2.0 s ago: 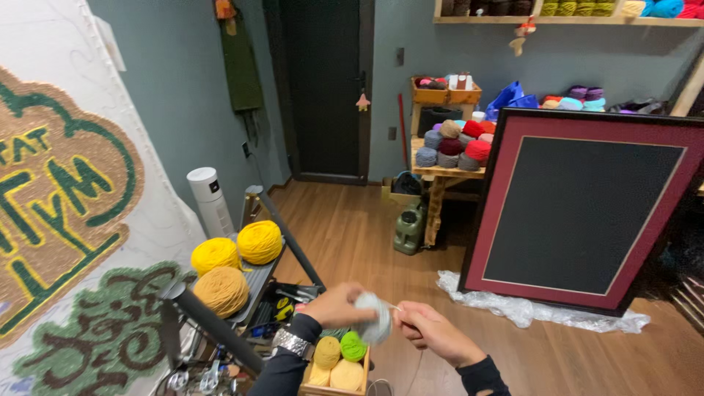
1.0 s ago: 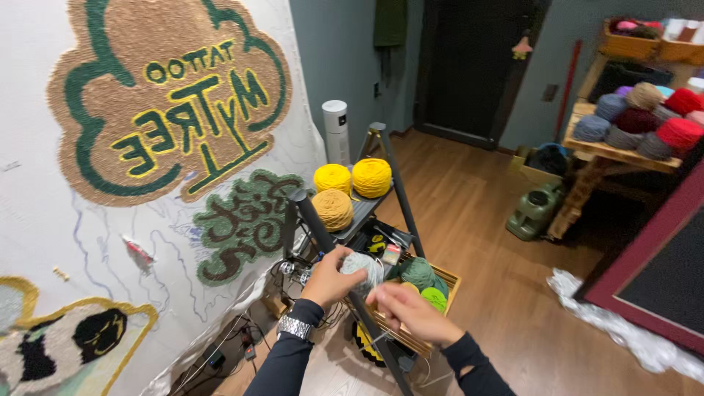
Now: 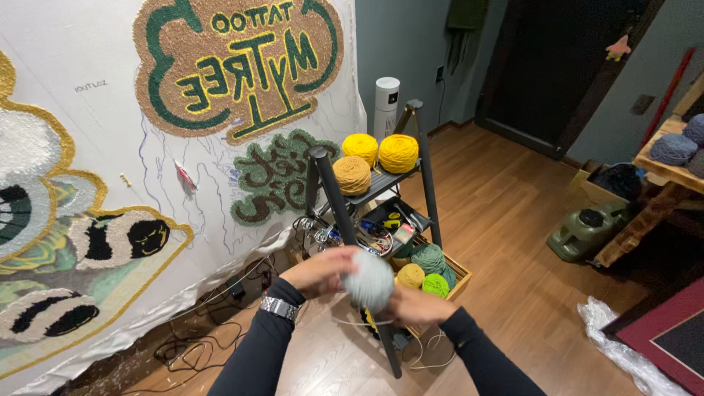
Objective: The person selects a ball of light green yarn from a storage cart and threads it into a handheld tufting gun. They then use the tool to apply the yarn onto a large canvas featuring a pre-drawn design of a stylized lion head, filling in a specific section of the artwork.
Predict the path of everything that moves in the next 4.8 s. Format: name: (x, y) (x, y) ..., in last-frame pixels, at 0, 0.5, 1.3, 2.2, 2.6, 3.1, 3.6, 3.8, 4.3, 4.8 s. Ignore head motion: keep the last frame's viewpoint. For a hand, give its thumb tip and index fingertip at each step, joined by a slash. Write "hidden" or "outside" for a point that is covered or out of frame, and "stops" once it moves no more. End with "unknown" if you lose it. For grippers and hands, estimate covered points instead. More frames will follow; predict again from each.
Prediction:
pale grey-blue yarn ball: (368, 280) (364, 292) (356, 272) (359, 309) (365, 297) (379, 327) (382, 309) (386, 326) (386, 307) (385, 293)
left hand: (352, 265)/(366, 259) (362, 287)/(355, 274) (336, 260)/(351, 257) (341, 293)/(353, 286) (344, 283)/(356, 284) (368, 311)/(377, 310) (366, 291)/(376, 288) (378, 316)/(383, 312) (381, 315)/(384, 291) (386, 303)/(381, 279)
right hand: (380, 299)/(373, 299) (391, 267)/(394, 284) (371, 311)/(369, 318) (374, 327)/(368, 333) (379, 338)/(373, 345) (389, 314)/(384, 325) (393, 311)/(387, 322) (398, 302)/(390, 302) (400, 303)/(394, 298) (403, 298)/(399, 293)

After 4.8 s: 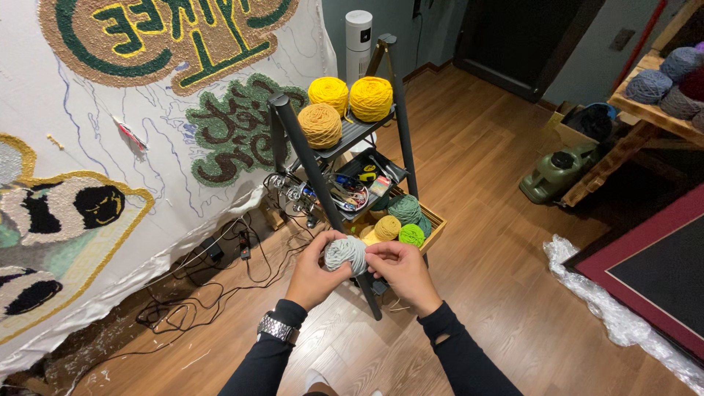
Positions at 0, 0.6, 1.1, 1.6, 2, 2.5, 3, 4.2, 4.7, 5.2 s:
pale grey-blue yarn ball: (345, 255) (339, 230) (339, 212) (346, 226) (374, 241) (382, 234) (375, 237) stops
lime green yarn ball: (411, 235) (411, 235) (411, 235) (411, 235) (411, 235) (411, 235) (410, 241) (301, 195) (225, 206) (126, 241)
left hand: (350, 265)/(345, 239) (348, 248)/(340, 225) (347, 234)/(343, 215) (352, 250)/(346, 232) (367, 270)/(361, 256) (320, 292)/(319, 291) (371, 264)/(365, 267) (287, 190)/(294, 188) (188, 211)/(232, 199) (95, 249)/(133, 230)
right hand: (369, 258)/(365, 253) (361, 248)/(360, 242) (366, 237)/(363, 237) (362, 253)/(371, 244) (374, 257)/(379, 255) (378, 257)/(387, 241) (408, 254)/(415, 230) (336, 189)/(327, 178) (252, 205)/(251, 202) (148, 243)/(139, 229)

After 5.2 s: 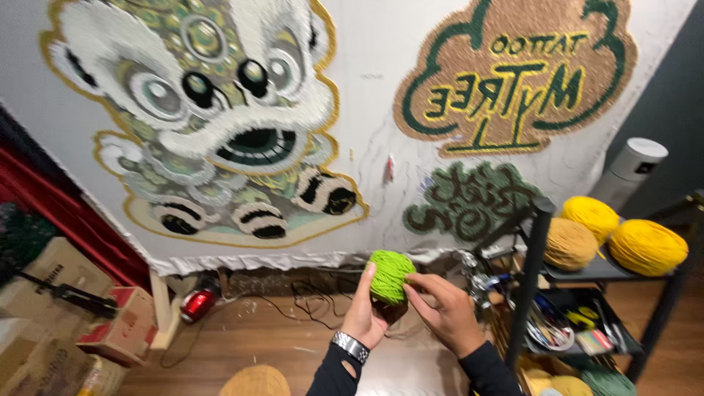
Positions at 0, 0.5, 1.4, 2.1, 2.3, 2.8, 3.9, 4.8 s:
lime green yarn ball: (391, 276) (377, 271) (303, 284) (346, 272) (317, 277) (249, 274) (256, 279) (395, 290)
left hand: (369, 266)/(391, 266) (364, 260)/(381, 260) (288, 280)/(300, 276) (342, 277)/(335, 251) (303, 281)/(303, 259) (233, 276)/(241, 260) (240, 276)/(250, 268) (379, 286)/(390, 274)
right hand: (410, 292)/(411, 278) (404, 280)/(405, 274) (595, 287)/(586, 279) (402, 289)/(399, 291) (461, 262)/(459, 262) (564, 302)/(571, 308) (541, 311)/(545, 319) (436, 296)/(436, 285)

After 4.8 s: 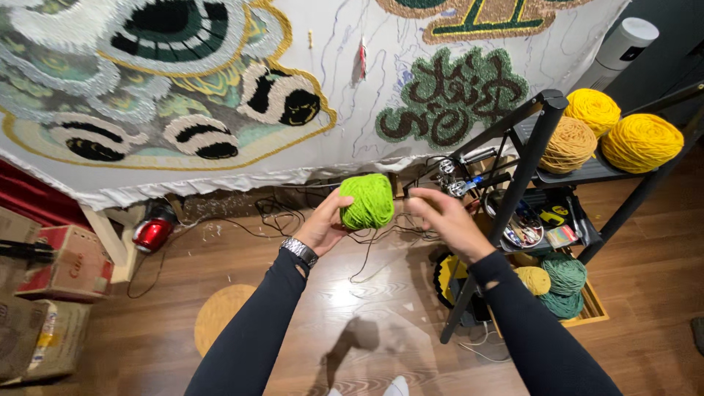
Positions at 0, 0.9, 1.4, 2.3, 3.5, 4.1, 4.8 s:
lime green yarn ball: (366, 201) (412, 217) (433, 279) (389, 293) stops
left hand: (349, 199)/(360, 183) (358, 222)/(363, 224) (288, 185)/(295, 193) (378, 247)/(379, 254) (447, 228)/(448, 229) (437, 222)/(437, 223) (436, 225)/(435, 225)
right hand: (415, 204)/(412, 191) (419, 211)/(408, 213) (426, 273)/(438, 275) (384, 242)/(374, 244) (449, 228)/(445, 225) stops

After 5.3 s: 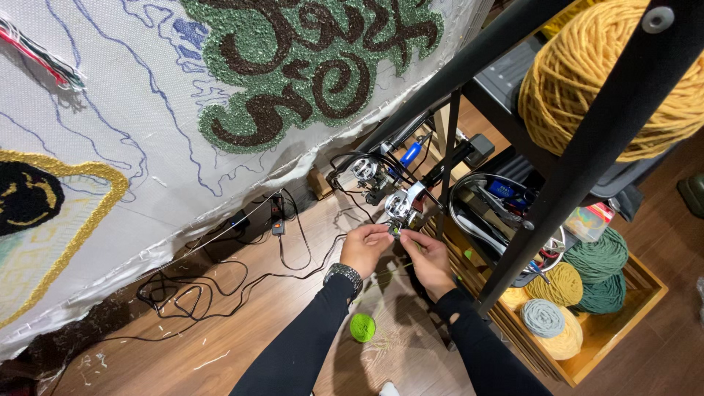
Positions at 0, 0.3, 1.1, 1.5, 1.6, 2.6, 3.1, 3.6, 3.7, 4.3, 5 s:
wire threader with red-white tassel: (42, 57) (42, 57) (42, 57) (42, 57) outside outside (354, 200) (394, 235) (391, 219) (378, 173) (427, 180)
left hand: (391, 239)/(389, 231) (398, 236)/(396, 237) (323, 211)/(323, 207) (114, 64)/(112, 73) outside/(27, 13) outside (342, 205)/(358, 201) (390, 229)/(397, 229) (394, 214)/(398, 207) (409, 204)/(414, 204) (418, 203)/(420, 197)
right hand: (403, 238)/(399, 233) (404, 240)/(402, 230) (356, 215)/(358, 209) (307, 149)/(307, 146) (303, 147)/(304, 142) (357, 128)/(352, 130) (437, 224)/(433, 223) (399, 241)/(404, 235) (407, 245)/(409, 241) (407, 226)/(405, 225) (413, 216)/(411, 216)

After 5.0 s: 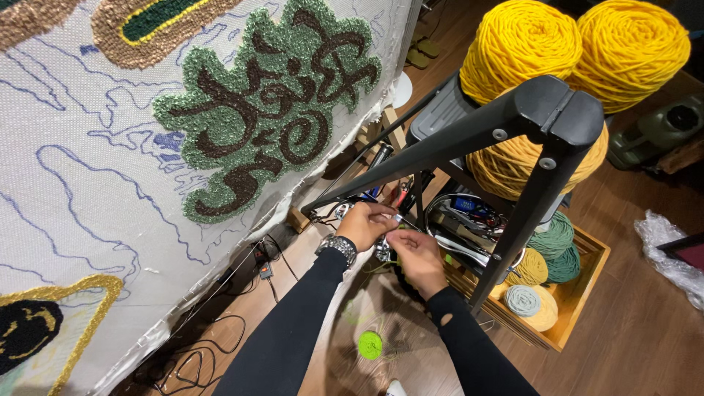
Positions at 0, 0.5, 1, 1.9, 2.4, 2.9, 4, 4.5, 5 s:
wire threader with red-white tassel: (394, 201) (378, 197) (378, 197) (379, 199) (365, 269) (360, 277) (364, 272) (363, 268) (363, 258)
left hand: (392, 225)/(392, 217) (381, 222)/(382, 216) (380, 224)/(382, 220) (381, 236)/(373, 232) (367, 266)/(372, 261) (369, 274)/(369, 268) (367, 255)/(371, 254) (364, 253)/(368, 254) (367, 249)/(371, 247)
right hand: (390, 238)/(389, 237) (388, 241)/(384, 238) (386, 246)/(383, 246) (374, 254)/(369, 254) (372, 279)/(370, 276) (379, 255)/(379, 252) (378, 258)/(375, 254) stops

